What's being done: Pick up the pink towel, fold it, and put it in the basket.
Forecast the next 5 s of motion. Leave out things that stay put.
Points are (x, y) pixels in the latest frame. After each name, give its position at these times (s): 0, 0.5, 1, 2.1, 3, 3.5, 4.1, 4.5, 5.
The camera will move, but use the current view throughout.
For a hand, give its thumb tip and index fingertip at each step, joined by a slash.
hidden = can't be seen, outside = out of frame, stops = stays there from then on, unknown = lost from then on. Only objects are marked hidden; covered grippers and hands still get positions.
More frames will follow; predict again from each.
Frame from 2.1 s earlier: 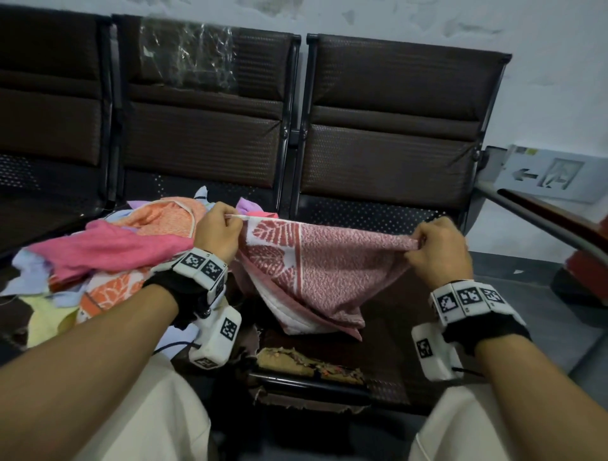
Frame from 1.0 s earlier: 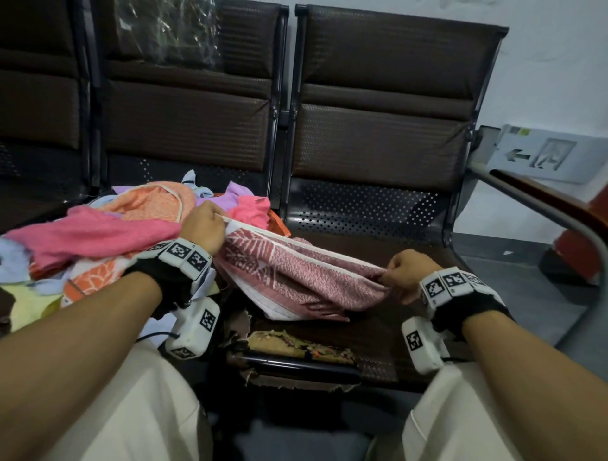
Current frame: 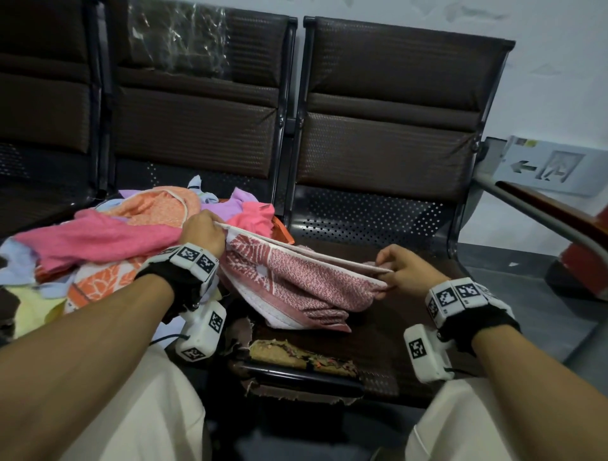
pink leaf-patterned towel: (299, 283) (296, 285) (297, 284) (354, 284) (338, 316) (335, 320) (327, 319) (323, 320) (318, 323)
left hand: (213, 224)/(221, 224) (210, 230)/(215, 231) (204, 225)/(214, 225) (256, 147)/(256, 131) (311, 201)/(314, 200) (330, 216)/(336, 212) (316, 230)/(325, 226) (293, 215)/(301, 219) (308, 219)/(317, 225)
right hand: (381, 278)/(378, 265) (375, 279)/(357, 279) (375, 282)/(394, 287) (491, 159)/(486, 168) (384, 221)/(381, 218) (347, 222)/(347, 225) (316, 235)/(331, 226) (344, 256)/(348, 227) (375, 262)/(363, 256)

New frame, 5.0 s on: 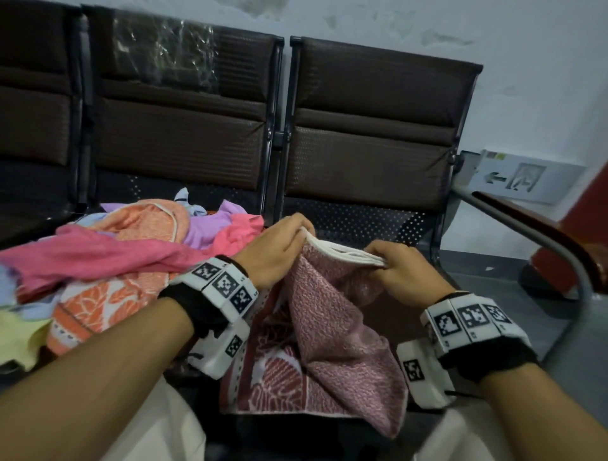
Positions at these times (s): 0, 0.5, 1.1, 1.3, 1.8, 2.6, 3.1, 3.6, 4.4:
pink leaf-patterned towel: (318, 333) (344, 249) (369, 256) (374, 335) (370, 327) (354, 306) (362, 313) (350, 304) (382, 260)
left hand: (306, 230)/(314, 236) (302, 153)/(305, 151) (314, 235)/(325, 234) (331, 320)/(331, 299) (328, 306)/(330, 290) (325, 307)/(334, 297) (324, 320)/(327, 315) (317, 291)/(320, 288) (362, 282)/(345, 220)
right hand: (370, 271)/(359, 265) (375, 168)/(374, 166) (396, 257)/(389, 246) (399, 307)/(391, 294) (387, 341)/(382, 323) (373, 356)/(364, 323) (389, 357)/(378, 321) (373, 306)/(383, 309) (385, 251)/(385, 223)

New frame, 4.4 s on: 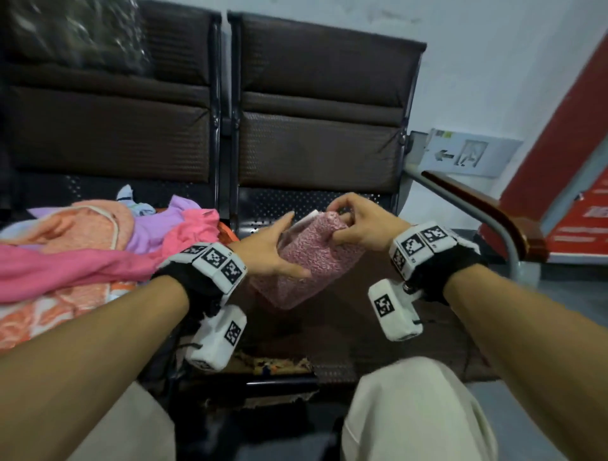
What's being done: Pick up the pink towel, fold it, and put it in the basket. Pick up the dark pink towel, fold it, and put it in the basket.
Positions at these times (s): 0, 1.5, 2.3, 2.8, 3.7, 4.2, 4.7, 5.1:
pink leaf-patterned towel: (318, 257) outside outside hidden hidden hidden hidden hidden
plain dark pink towel: (85, 266) (85, 266) (85, 266) (85, 266) (36, 260) (212, 281) (263, 272) (252, 298)
left hand: (309, 275)/(292, 212) outside (510, 411)/(515, 412) (237, 249)/(240, 247) (127, 240)/(127, 245) (202, 250)/(194, 232) (264, 235)/(243, 244) (238, 264)/(233, 258)
right hand: (331, 242)/(330, 214) outside (541, 450)/(527, 440) (297, 233)/(293, 237) (151, 277)/(149, 262) (269, 234)/(265, 225) (295, 223)/(293, 213) (303, 291)/(322, 279)

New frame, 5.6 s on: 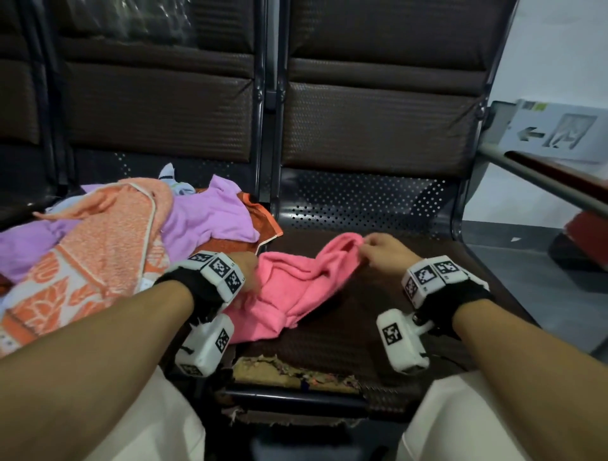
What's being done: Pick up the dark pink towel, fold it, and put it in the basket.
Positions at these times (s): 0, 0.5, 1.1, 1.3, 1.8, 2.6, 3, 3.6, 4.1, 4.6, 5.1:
plain dark pink towel: (290, 285) (310, 276) (319, 268) (301, 267) (291, 285) (294, 271) (280, 269) (288, 280) (289, 273) (273, 303) (261, 309)
left hand: (259, 291)/(251, 287) (287, 259)/(274, 242) (288, 277)/(284, 275) (290, 253)/(288, 253) (292, 222)/(300, 228) (287, 190)/(277, 214) (270, 206)/(275, 205) (296, 225)/(306, 226) (282, 197)/(288, 211) (237, 176)/(241, 194) (231, 205)/(243, 207)
right hand: (357, 247)/(355, 258) (357, 259)/(356, 248) (360, 291)/(364, 284) (354, 240)/(358, 244) (308, 261)/(294, 252) (330, 205)/(328, 208) (318, 236)/(312, 230) (302, 219)/(306, 222) (304, 241)/(316, 246) (347, 305)/(370, 306) (338, 326)/(336, 307)

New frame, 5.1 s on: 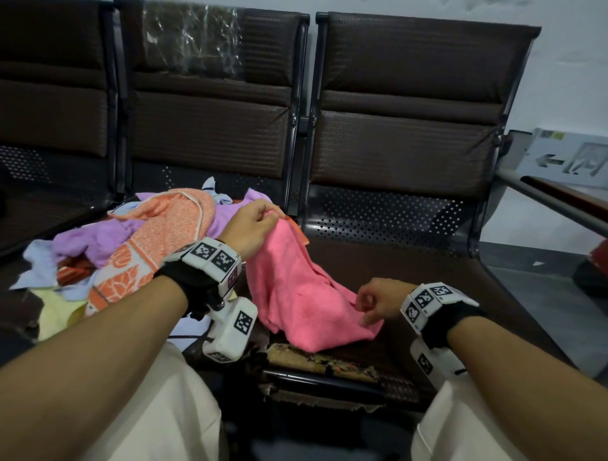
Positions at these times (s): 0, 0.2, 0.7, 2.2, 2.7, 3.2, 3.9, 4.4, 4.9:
plain dark pink towel: (302, 293) (303, 295) (309, 285) (357, 278) (350, 294) (352, 298) (346, 292) (338, 289) (377, 212)
left hand: (274, 212)/(284, 214) (269, 206)/(276, 211) (246, 209)/(250, 204) (284, 168)/(288, 165) (332, 200)/(330, 201) (349, 214)/(352, 217) (331, 215)/(347, 210) (322, 191)/(333, 200) (330, 105)/(325, 56)
right hand: (359, 324)/(357, 308) (373, 327)/(376, 320) (392, 298)/(388, 279) (447, 204)/(446, 200) (386, 228)/(381, 220) (352, 228)/(357, 230) (348, 231)/(364, 244) (375, 237)/(368, 230) (449, 123)/(455, 116)

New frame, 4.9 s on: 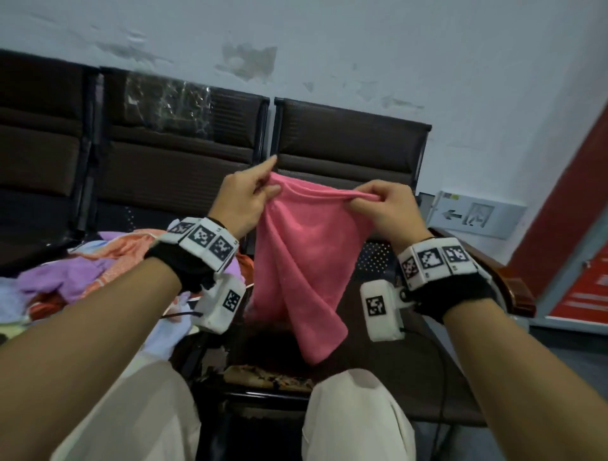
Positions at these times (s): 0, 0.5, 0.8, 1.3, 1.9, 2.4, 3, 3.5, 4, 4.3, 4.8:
plain dark pink towel: (306, 257) (305, 281) (328, 216) (323, 330) (326, 266) (317, 301) (308, 338) (302, 338) (309, 335) (308, 340) (304, 335)
left hand: (276, 187)/(273, 157) (280, 194)/(287, 190) (301, 157)/(312, 151) (291, 286)/(298, 273) (298, 202)/(301, 203) (290, 266)/(296, 262) (289, 291)/(291, 288) (276, 315)/(272, 295) (285, 359)/(289, 350) (281, 335)/(283, 337) (278, 323)/(280, 318)
right hand: (347, 204)/(348, 201) (346, 206)/(347, 205) (371, 175)/(370, 173) (364, 296)/(361, 295) (361, 212)/(362, 223) (349, 304)/(356, 302) (340, 319)/(340, 317) (316, 335)/(321, 327) (333, 352)/(327, 346) (332, 364)/(330, 346) (331, 327)/(337, 328)

